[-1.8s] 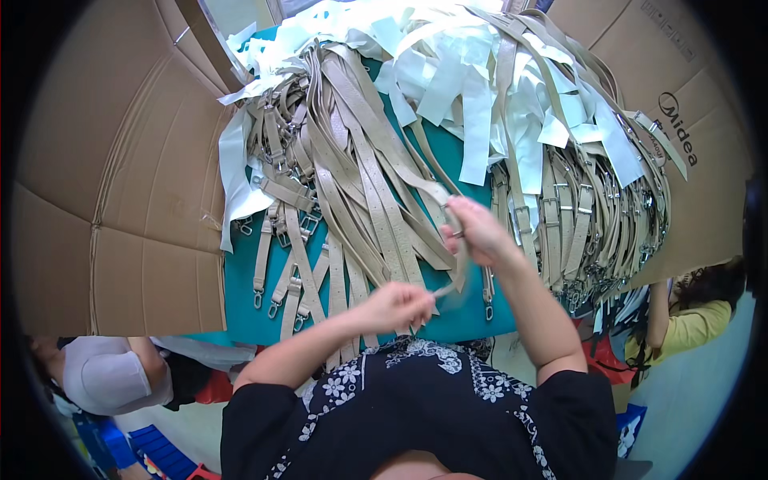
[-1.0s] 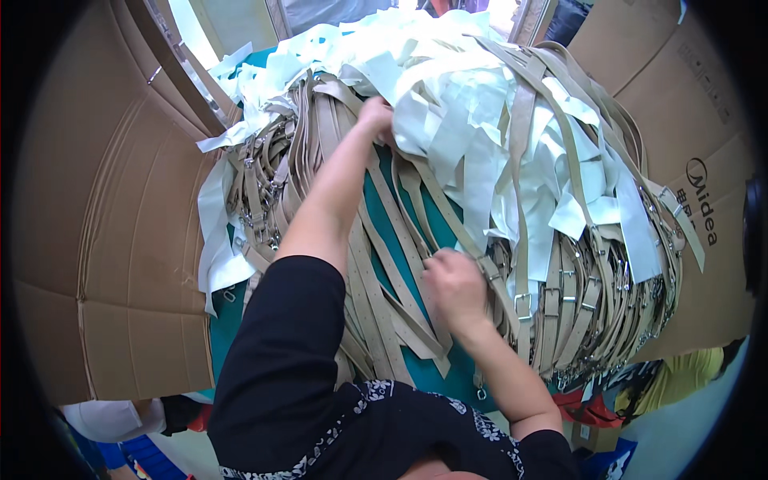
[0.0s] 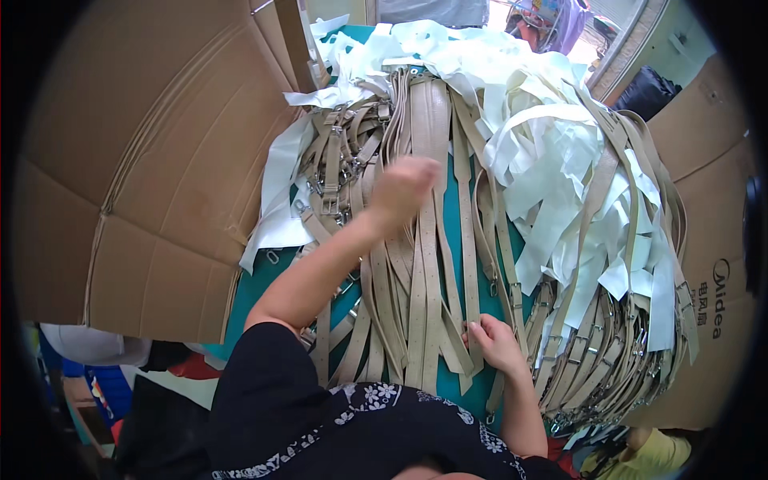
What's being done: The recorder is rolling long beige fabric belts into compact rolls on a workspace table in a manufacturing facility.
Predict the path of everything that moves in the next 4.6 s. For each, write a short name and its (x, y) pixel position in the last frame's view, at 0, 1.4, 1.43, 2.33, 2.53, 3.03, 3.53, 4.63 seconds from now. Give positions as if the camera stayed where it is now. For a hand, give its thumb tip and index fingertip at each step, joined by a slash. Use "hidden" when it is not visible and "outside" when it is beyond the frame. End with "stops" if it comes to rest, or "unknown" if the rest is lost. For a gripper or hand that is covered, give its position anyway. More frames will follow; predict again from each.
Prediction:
long beige strap: (463, 198) (452, 223) (452, 220) (436, 225) (436, 225) (436, 228) (458, 227) (455, 225)
short beige buckle strap: hidden (418, 338) (417, 336) (427, 311) (430, 314) (423, 320) (424, 332) (410, 370)
left hand: (435, 177)/(433, 166) (413, 343)/(417, 331) (414, 342)/(418, 330) (428, 315)/(425, 308) (431, 320)/(429, 317) (427, 324)/(428, 325) (413, 355)/(408, 343) (413, 343)/(408, 333)
right hand: (474, 325)/(472, 331) (438, 332)/(428, 332) (436, 336)/(427, 333) (450, 325)/(438, 307) (453, 334)/(439, 310) (450, 343)/(434, 318) (446, 318)/(433, 311) (428, 308)/(427, 324)

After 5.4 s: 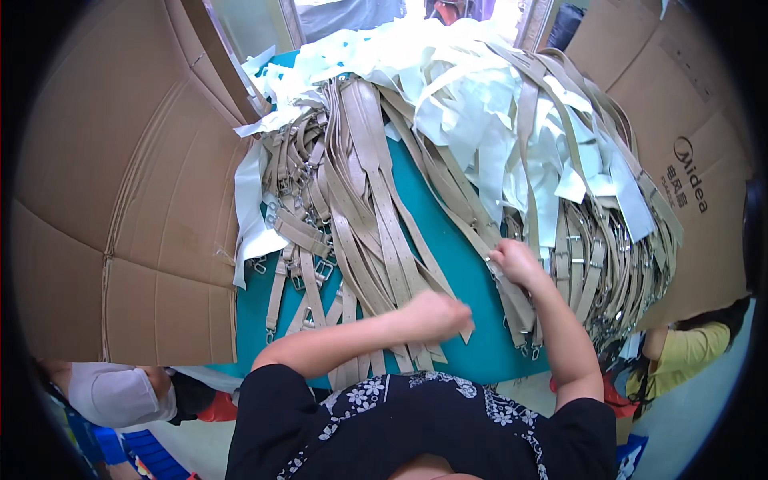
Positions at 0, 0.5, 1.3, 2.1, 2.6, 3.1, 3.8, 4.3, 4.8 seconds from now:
long beige strap: hidden hidden (374, 197) (393, 215) (356, 237) (356, 231) (384, 225) (372, 232) (376, 226)
short beige buckle strap: hidden hidden hidden (287, 243) (374, 308) (377, 282) (398, 289) (399, 326) (393, 325)
left hand: (458, 316)/(449, 311) (390, 182)/(377, 184) (321, 112)/(309, 113) (273, 233)/(303, 239) (368, 328)/(372, 321) (370, 291)/(370, 286) (384, 303)/(385, 291) (373, 321)/(367, 316) (374, 296)/(362, 302)
right hand: (487, 255)/(496, 253) (409, 279)/(420, 267) (427, 301)/(421, 282) (410, 279)/(405, 286) (370, 294)/(368, 301) (391, 349)/(387, 301) (396, 290)/(392, 289) (380, 280)/(385, 290) (382, 285)/(384, 296)

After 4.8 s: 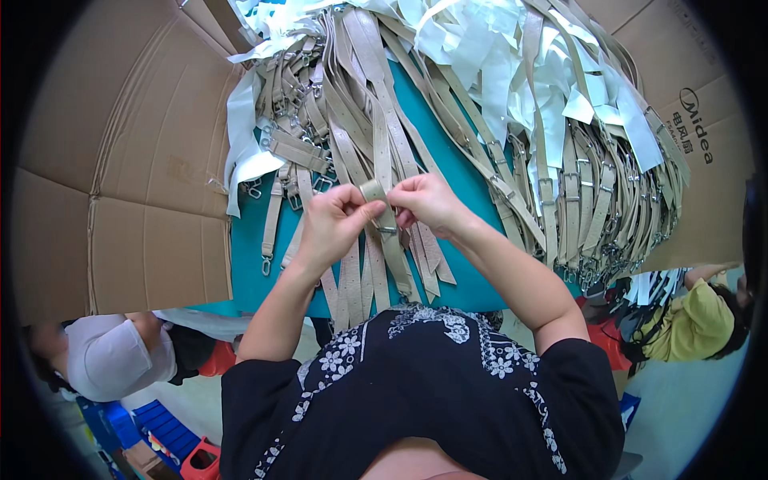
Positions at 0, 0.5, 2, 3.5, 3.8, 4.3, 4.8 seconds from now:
long beige strap: (380, 130) (386, 112) (439, 55) stops
short beige buckle strap: (395, 254) (397, 253) (509, 201) (509, 201) (509, 201) (509, 201) hidden
long beige strap: hidden hidden (390, 104) (406, 118) (408, 124) (398, 124) (385, 132)
short beige buckle strap: hidden hidden hidden (388, 248) (388, 240) (378, 221) (400, 200)
left hand: (379, 207)/(365, 214) (390, 222)/(380, 224) (292, 38)/(291, 40) (376, 247)/(388, 238) (390, 249)/(395, 237) (382, 219)/(383, 206) (407, 196)/(405, 187)
right hand: (386, 198)/(389, 209) (395, 184)/(396, 198) (406, 129)/(412, 133) (430, 142)/(423, 158) (424, 147)/(420, 162) (391, 206)/(384, 208) (419, 219)/(423, 186)

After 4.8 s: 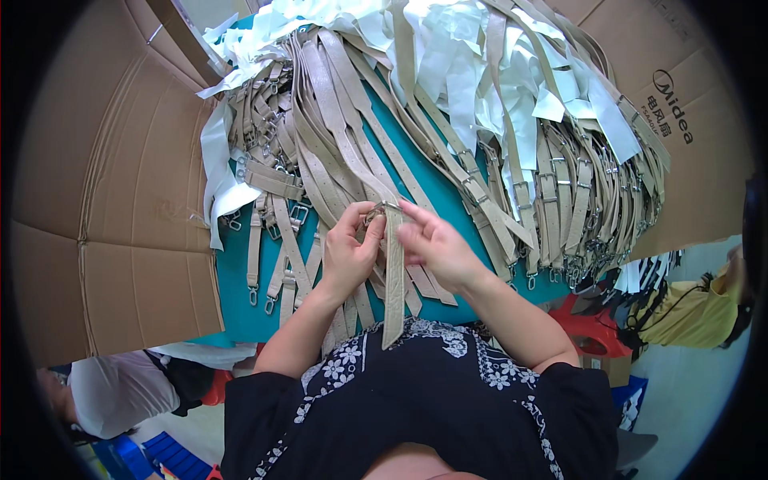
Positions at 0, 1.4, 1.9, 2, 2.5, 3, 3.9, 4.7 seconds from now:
long beige strap: (354, 156) (384, 146) (376, 147) (375, 144) (377, 137) (384, 137) (446, 57) (446, 57)
short beige buckle strap: (377, 221) (392, 238) (374, 263) (372, 264) (388, 265) (431, 249) (505, 213) (505, 213)
left hand: (381, 218)/(379, 209) (387, 279)/(380, 273) (359, 221)/(354, 215) (359, 220)/(352, 214) (388, 261)/(368, 258) (420, 272)/(422, 291) outside (263, 116)/(267, 117)
right hand: (394, 241)/(398, 206) (392, 191)/(389, 205) (375, 212)/(375, 232) (374, 213)/(375, 233) (392, 199)/(387, 219) (434, 178)/(427, 195) (408, 167)/(414, 156) (401, 200)/(393, 206)

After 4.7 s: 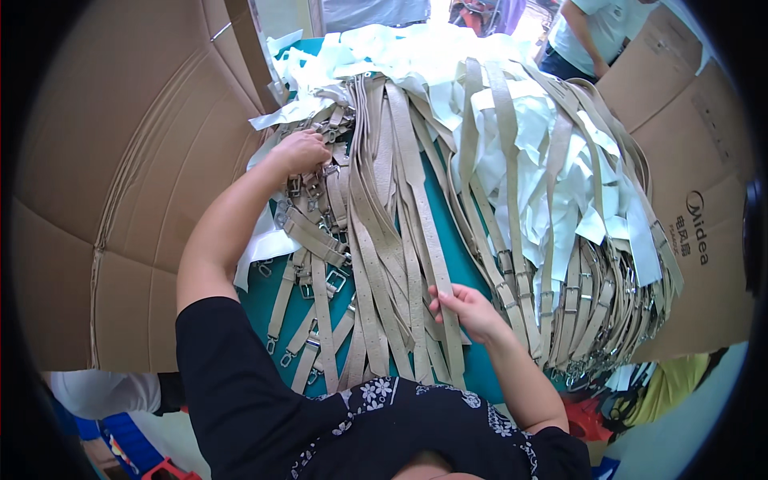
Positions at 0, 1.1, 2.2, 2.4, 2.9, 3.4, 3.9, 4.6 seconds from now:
long beige strap: (422, 216) (417, 248) (434, 232) (440, 232) (455, 215) (453, 224) (438, 238) (425, 238)
short beige buckle strap: (322, 150) (323, 180) (391, 297) (401, 294) (410, 292) (399, 268) (411, 305) (413, 298)
short beige buckle strap: hidden (355, 209) hidden hidden hidden hidden (366, 248) (366, 248)
left hand: (316, 163)/(318, 163) (323, 167)/(333, 152) (406, 314)/(408, 259) (412, 309)/(421, 263) (419, 316)/(409, 300) (405, 312)/(420, 272) (420, 315)/(426, 299) (437, 313)/(430, 300)
right hand: (440, 293)/(429, 294) (430, 334)/(419, 336) (417, 296)/(407, 301) (425, 297)/(419, 303) (446, 273)/(435, 283) (449, 282)/(438, 288) (428, 356)/(455, 291) (466, 310)/(445, 300)

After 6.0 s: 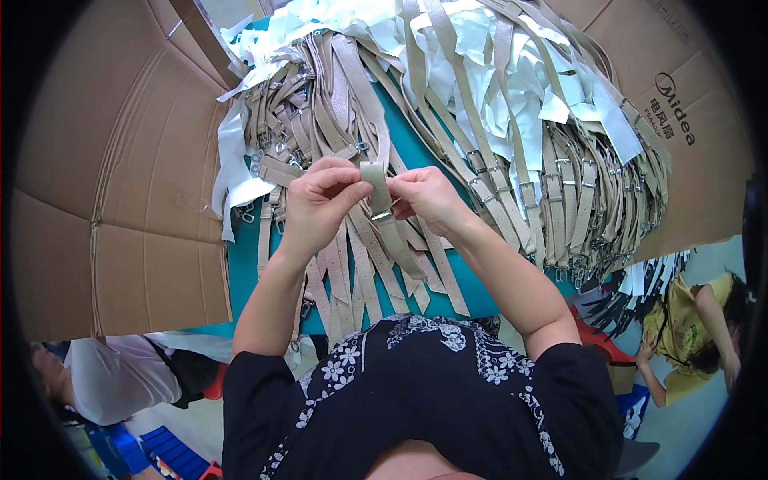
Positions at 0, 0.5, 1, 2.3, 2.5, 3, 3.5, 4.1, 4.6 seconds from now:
long beige strap: (379, 126) (381, 129) (387, 140) (411, 94) stops
short beige buckle strap: (396, 244) (401, 246) (431, 236) (485, 189) hidden hidden hidden hidden hidden
long beige strap: hidden hidden hidden (374, 122) (370, 120) (379, 140) (380, 129) (398, 165) (408, 127)
short beige buckle strap: (336, 158) (336, 158) (336, 158) (336, 158) (336, 158) (322, 174) (266, 176) (302, 248) (369, 256)
left hand: (367, 189)/(366, 179) (381, 209)/(371, 210) (434, 250)/(426, 260) (318, 56)/(314, 63) (274, 118)/(274, 123) (296, 208)/(291, 188) (219, 192)/(218, 180) (280, 188)/(295, 192) (379, 267)/(384, 254)
right hand: (383, 180)/(378, 193) (389, 177)/(382, 188) (419, 172)/(411, 177) (379, 143)/(394, 143) (377, 134)/(390, 136) (381, 137)/(380, 148) (380, 125)/(373, 132) (435, 249)/(432, 259) (420, 151)/(403, 166)

